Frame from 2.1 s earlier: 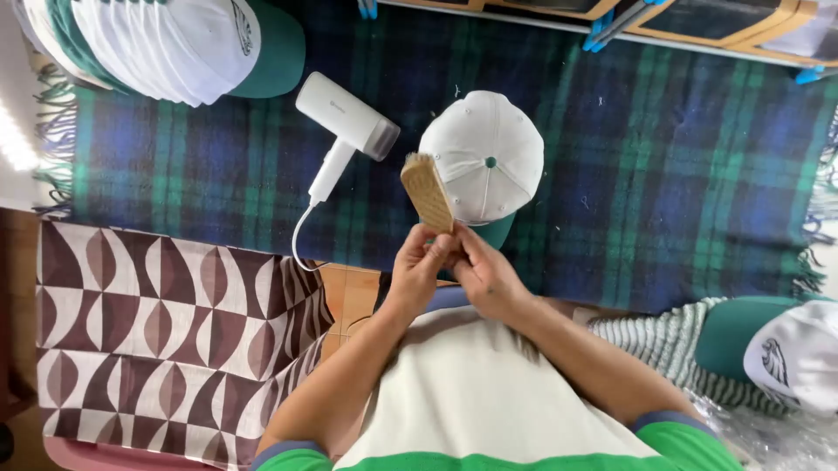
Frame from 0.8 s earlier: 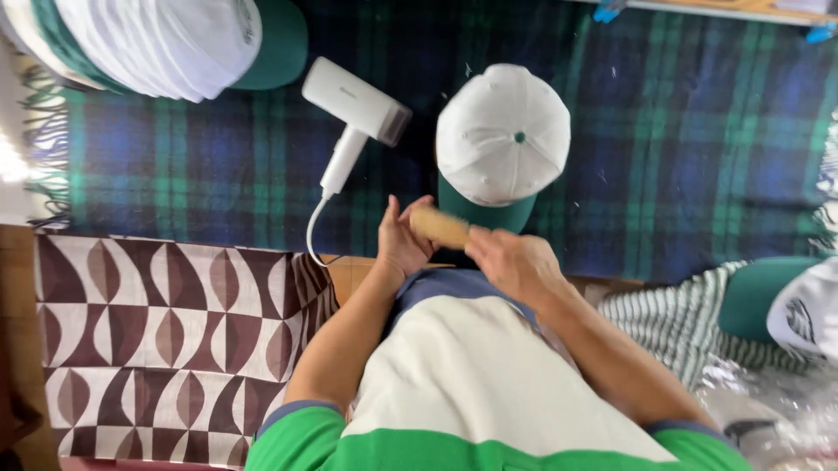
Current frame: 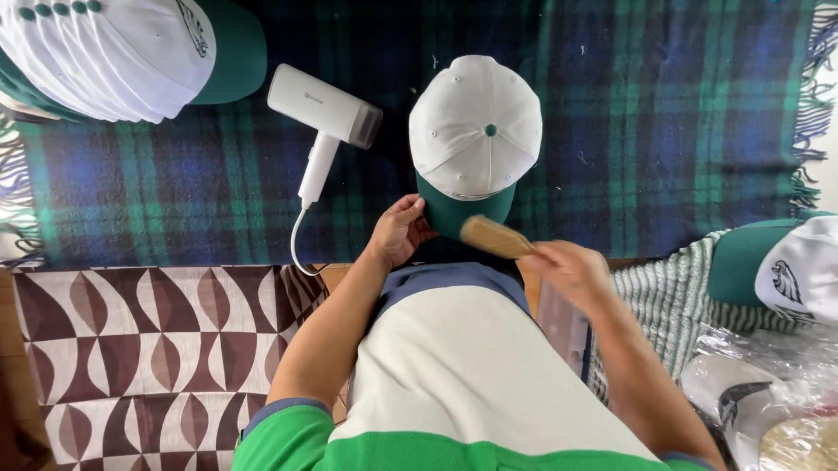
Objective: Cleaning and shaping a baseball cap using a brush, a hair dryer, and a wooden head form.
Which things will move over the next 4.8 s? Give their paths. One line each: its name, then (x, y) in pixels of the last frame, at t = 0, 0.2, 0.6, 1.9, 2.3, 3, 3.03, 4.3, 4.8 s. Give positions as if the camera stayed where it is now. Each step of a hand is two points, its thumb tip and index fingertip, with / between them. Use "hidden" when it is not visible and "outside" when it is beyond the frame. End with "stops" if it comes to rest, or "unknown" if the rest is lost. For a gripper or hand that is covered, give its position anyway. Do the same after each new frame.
wooden brush: (500, 239) (488, 220) (464, 230) (532, 153) (581, 152) (523, 196) (533, 193) (540, 171) (534, 149)
right hand: (528, 260)/(531, 252) (516, 224)/(517, 221) (496, 230)/(501, 226) (547, 184)/(558, 186) (588, 189)/(592, 187) (547, 203)/(560, 188) (552, 207)/(565, 198) (558, 202)/(557, 208) (546, 163)/(536, 189)

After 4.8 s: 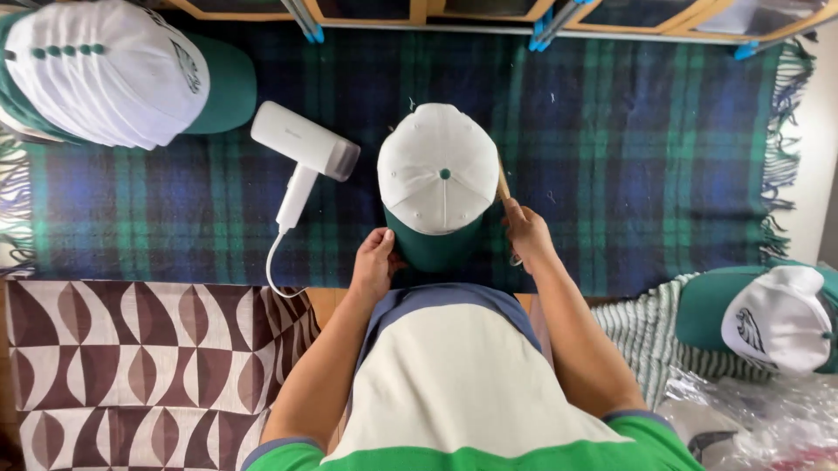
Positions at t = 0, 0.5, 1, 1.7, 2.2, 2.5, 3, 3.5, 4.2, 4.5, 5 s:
wooden brush: (503, 186) (518, 161) (462, 196) (457, 251) (385, 216) (363, 197) (329, 210) (548, 187) (538, 174) (535, 173) (538, 187)
white handheld steamer (hair dryer): (305, 148) (305, 148) (305, 148) (305, 148) (305, 148) (305, 148) (305, 148) (305, 148) (301, 133) (236, 131) (289, 105)
left hand: (389, 233)/(396, 234) (458, 246)/(461, 241) (486, 227)/(495, 232) (426, 271)/(413, 273) (366, 257)/(364, 255) (353, 229)/(362, 243) (330, 245)/(335, 256) (462, 252)/(468, 247) (322, 173)/(312, 160) (276, 166)/(260, 159) (298, 158)/(258, 148)
right hand: (513, 199)/(505, 223) (525, 203)/(525, 202) (485, 252)/(486, 231) (449, 125)/(443, 108) (452, 122)/(446, 106) (471, 117)/(465, 110) (478, 120)/(472, 115) (518, 209)/(546, 188) (526, 195)/(548, 171) (521, 186)/(539, 163) (440, 189)/(478, 136)

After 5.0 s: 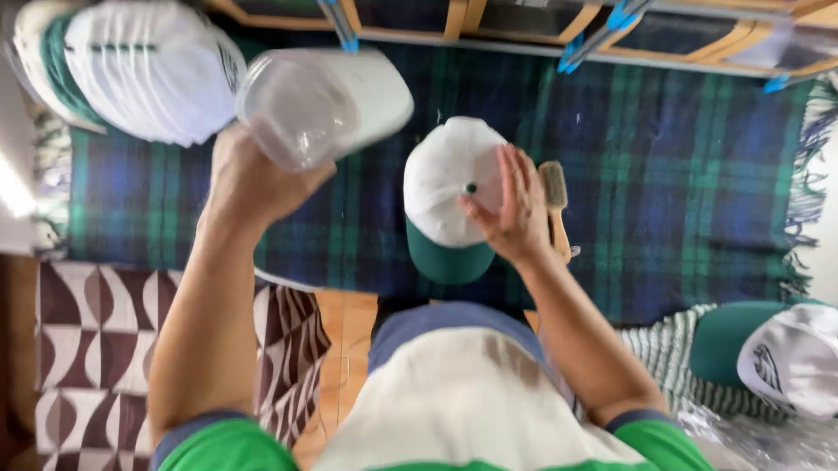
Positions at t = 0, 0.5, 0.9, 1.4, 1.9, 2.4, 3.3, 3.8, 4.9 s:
white handheld steamer (hair dryer): (325, 107) (497, 110) (526, 111) (485, 109) (535, 115) (472, 105) (475, 48) (503, 52) (490, 99)
left hand: (329, 159)/(291, 147) (451, 154)/(443, 117) (475, 146)/(473, 119) (437, 148)/(429, 121) (480, 147)/(477, 125) (421, 146)/(414, 125) (444, 91)/(430, 101) (463, 92)/(450, 99) (456, 147)/(429, 119)
right hand: (462, 197)/(504, 147) (454, 200)/(516, 147) (454, 202)/(520, 147) (456, 199)/(517, 147) (456, 197)/(519, 143) (457, 198)/(518, 146) (461, 196)/(518, 146) (461, 200)/(518, 149) (511, 140)/(499, 142)

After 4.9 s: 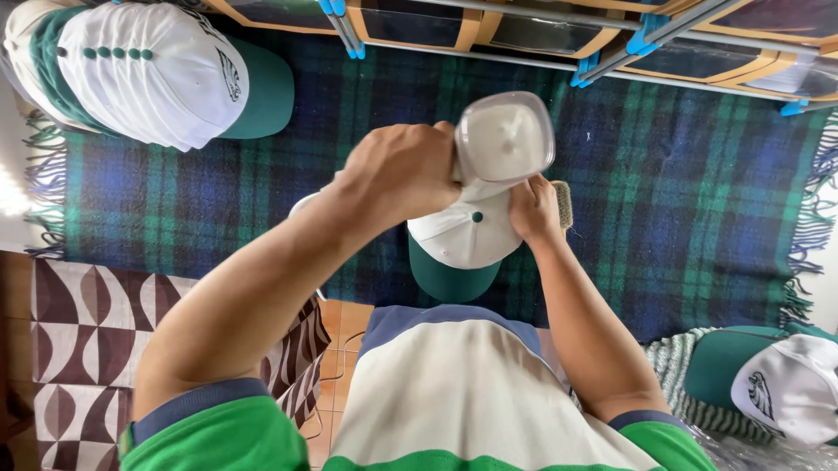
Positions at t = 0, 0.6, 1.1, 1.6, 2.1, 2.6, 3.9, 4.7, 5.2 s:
white handheld steamer (hair dryer): (501, 144) (443, 113) (370, 152) (365, 157) (424, 123) (512, 115) (373, 194) (358, 213) (363, 181)
left hand: (465, 190)/(438, 156) (437, 160)/(413, 141) (362, 184)/(360, 187) (363, 188)/(358, 189) (413, 167)/(398, 154) (457, 154)/(445, 151) (375, 232)/(362, 227) (365, 239)/(362, 235) (364, 210)/(364, 196)
right hand: (519, 169)/(506, 169) (518, 163)/(503, 153) (518, 165)/(506, 156) (517, 164)/(504, 155) (515, 164)/(500, 158) (523, 166)/(500, 173) (501, 164)/(499, 146) stops

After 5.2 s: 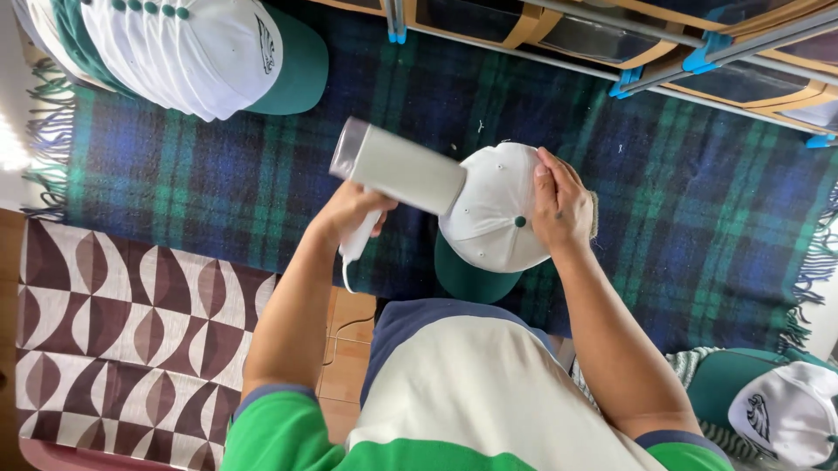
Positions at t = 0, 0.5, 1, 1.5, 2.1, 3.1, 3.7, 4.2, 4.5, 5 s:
white handheld steamer (hair dryer): (395, 170) (410, 150) (430, 112) (389, 172) (492, 161) (647, 228) (603, 249) (607, 177) (607, 133) (623, 217)
left hand: (396, 200)/(392, 185) (402, 188)/(404, 166) (418, 144)/(412, 148) (386, 208)/(382, 178) (474, 211)/(438, 187) (516, 142)/(521, 142) (512, 142)/(510, 143) (511, 140)/(507, 141) (507, 142)/(505, 146) (515, 143)/(516, 146)
right hand: (544, 168)/(540, 150) (543, 170)/(541, 148) (542, 170)/(540, 152) (549, 170)/(543, 153) (554, 165)/(538, 157) (647, 282)/(653, 302) (615, 299)/(635, 283) (599, 230)/(618, 211) (630, 154)/(618, 164) (635, 239)/(614, 241)

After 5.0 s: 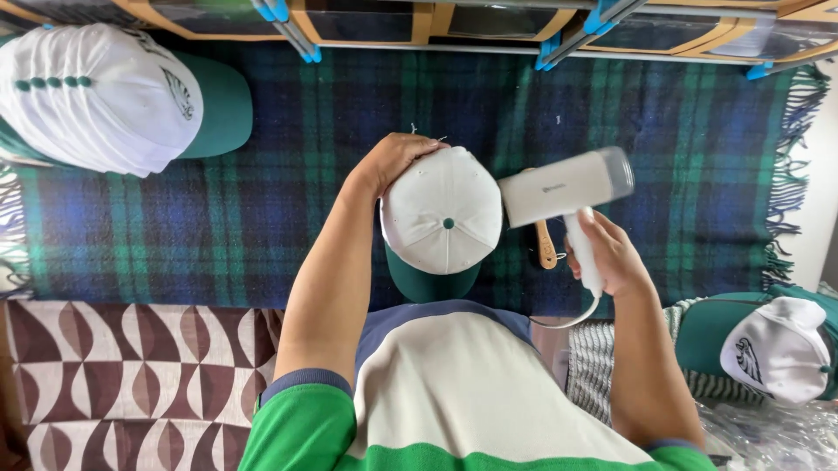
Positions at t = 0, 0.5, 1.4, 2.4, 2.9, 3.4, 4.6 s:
white handheld steamer (hair dryer): (567, 190) (526, 183) (559, 217) (552, 173) (588, 183) (558, 188) (560, 237)
left hand: (439, 139)/(444, 141) (440, 138)/(440, 136) (441, 141)/(443, 139) (378, 196)/(390, 177) (374, 217)/(365, 196) (439, 149)/(441, 125) (434, 139)/(428, 130)
right hand: (580, 210)/(566, 215) (532, 238)/(546, 219) (562, 263)/(570, 276) (546, 212)/(529, 208) (562, 223)/(572, 218) (545, 241)/(557, 220) (563, 257)/(539, 259)

